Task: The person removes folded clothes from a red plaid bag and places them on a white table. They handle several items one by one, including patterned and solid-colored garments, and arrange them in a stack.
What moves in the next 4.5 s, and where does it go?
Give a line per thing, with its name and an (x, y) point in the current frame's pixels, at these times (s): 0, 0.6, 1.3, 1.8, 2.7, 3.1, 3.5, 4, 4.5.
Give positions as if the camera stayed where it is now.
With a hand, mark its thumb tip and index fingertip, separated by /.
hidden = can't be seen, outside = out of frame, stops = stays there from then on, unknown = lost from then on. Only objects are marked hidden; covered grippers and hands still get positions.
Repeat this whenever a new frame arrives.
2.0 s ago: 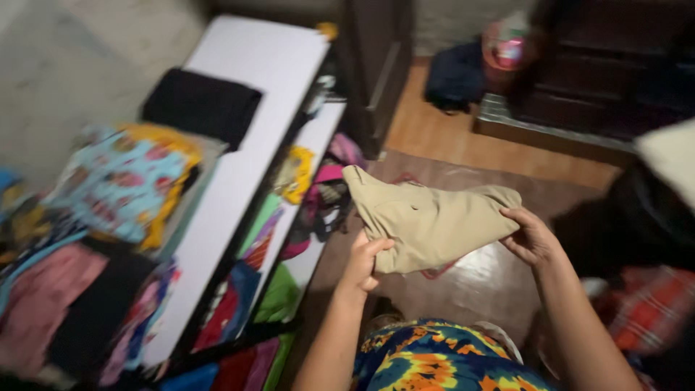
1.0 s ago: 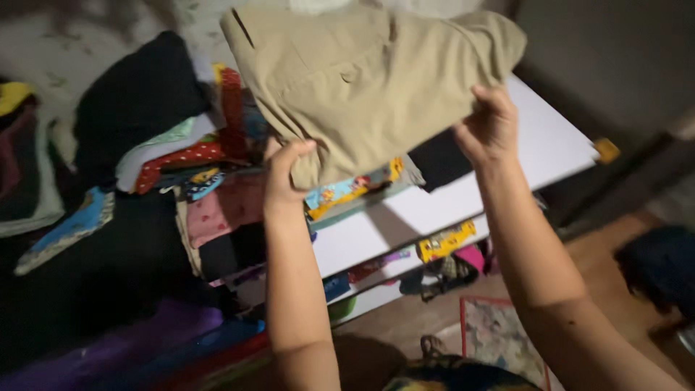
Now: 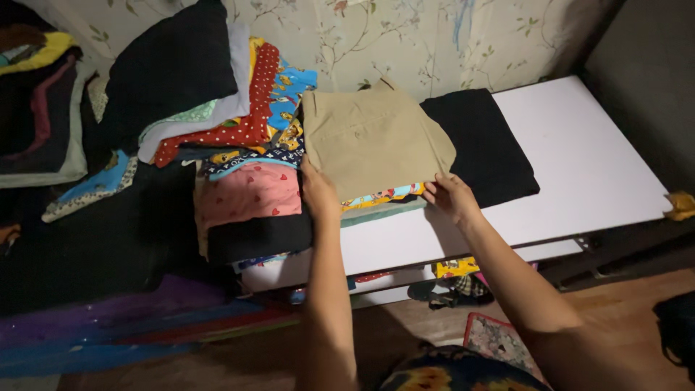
folded khaki shorts: (371, 143) (390, 119) stops
left hand: (320, 172)/(304, 155) (384, 251)/(369, 220) outside outside outside outside outside outside outside
right hand: (440, 174)/(438, 175) (439, 244)/(434, 234) outside outside outside outside outside outside outside

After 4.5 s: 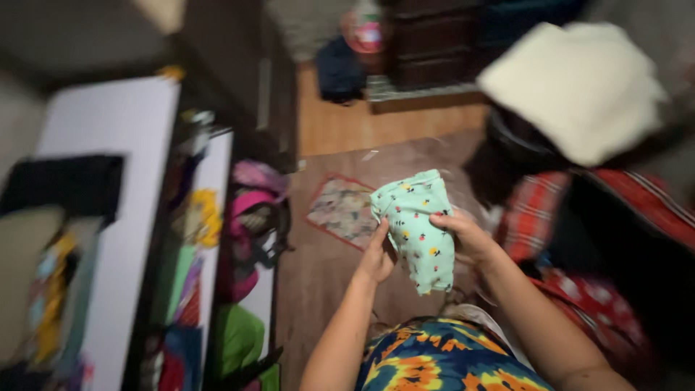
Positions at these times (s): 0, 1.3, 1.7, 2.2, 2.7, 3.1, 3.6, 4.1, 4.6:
mint green patterned garment: (418, 228) (8, 267) outside outside outside stops
left hand: (385, 219)/(401, 207) outside outside outside (71, 301)/(31, 303) (214, 304)/(208, 289) (320, 273)/(322, 254) (442, 259)/(449, 243) (523, 250)/(541, 243)
right hand: (433, 218)/(416, 212) outside outside outside (128, 259)/(112, 256) (221, 283)/(214, 279) (351, 255)/(348, 249) (493, 260)/(493, 255) (501, 279)/(498, 281)

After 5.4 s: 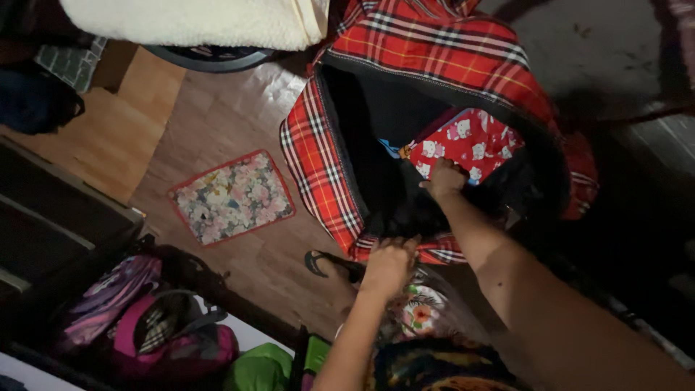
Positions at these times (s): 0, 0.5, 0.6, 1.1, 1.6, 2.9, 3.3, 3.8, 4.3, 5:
red Hello Kitty shirt: (465, 147) (463, 145) (467, 146) (414, 218) (303, 320) outside outside outside outside outside
left hand: (415, 256)/(418, 237) (413, 254)/(416, 234) (414, 254)/(416, 232) (410, 271)/(385, 233) (295, 360)/(277, 335) outside outside outside outside outside
right hand: (422, 185)/(442, 162) (440, 175)/(442, 166) (443, 171)/(446, 164) (424, 209)/(421, 205) (353, 266)/(344, 258) outside outside outside outside outside

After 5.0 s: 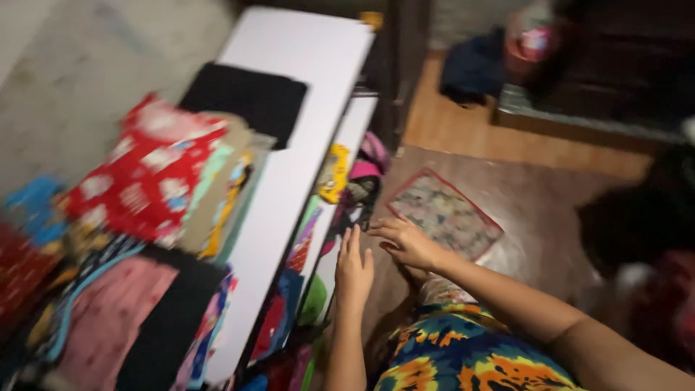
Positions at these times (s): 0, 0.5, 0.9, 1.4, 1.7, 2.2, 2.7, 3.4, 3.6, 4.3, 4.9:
black shorts with white stripe: outside outside outside outside outside outside outside outside outside (591, 250) (423, 248)
left hand: (369, 250)/(354, 225) (481, 270)/(485, 245) (580, 296)/(594, 274) outside outside outside outside outside outside (564, 273)/(578, 252) (392, 286)/(403, 267)
right hand: (384, 247)/(371, 233) (535, 272)/(531, 254) (660, 327)/(664, 311) (676, 348)/(664, 356) (680, 340)/(676, 343) (687, 345)/outside outside outside outside (654, 251)/(616, 241) (466, 217)/(446, 209)

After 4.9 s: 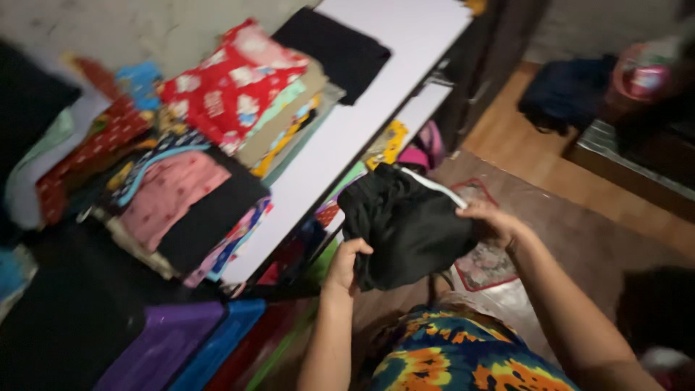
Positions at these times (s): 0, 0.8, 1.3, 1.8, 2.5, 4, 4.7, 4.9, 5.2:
black shorts with white stripe: (407, 226) (238, 32) (238, 61) (232, 51) stops
folded black garment with blue layer: outside outside outside outside outside outside outside outside (693, 364)
left hand: (366, 247)/(384, 236) (215, 88)/(201, 74) (216, 103)/(183, 87) (291, 142)/(261, 116) (439, 228)/(445, 198) (674, 361)/outside (681, 366)/outside outside outside
right hand: (458, 212)/(445, 202) (295, 1)/outside (302, 47)/(302, 43) (372, 120)/(367, 115) (506, 231)/(505, 223) outside outside outside outside

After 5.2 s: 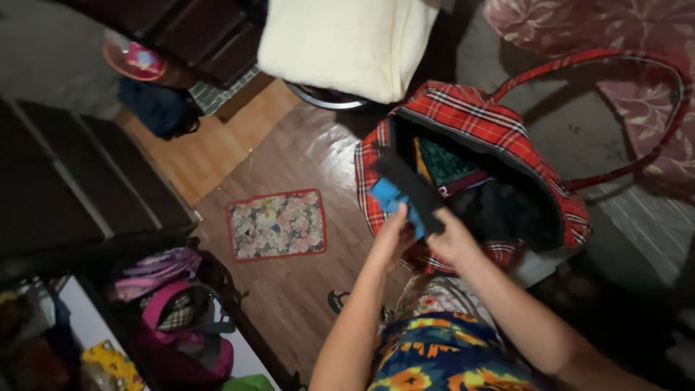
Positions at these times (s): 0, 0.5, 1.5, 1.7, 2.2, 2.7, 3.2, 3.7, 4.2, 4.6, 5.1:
folded black garment with blue layer: (404, 193) (328, 248) outside outside outside outside outside outside outside outside hidden
left hand: (403, 204)/(415, 208) (321, 269)/(314, 246) outside outside outside outside outside outside outside outside (252, 321)/(236, 297)
right hand: (437, 211)/(429, 207) (386, 269)/(369, 254) outside outside outside outside outside outside outside (213, 357)/(208, 348) (316, 262)/(310, 250)

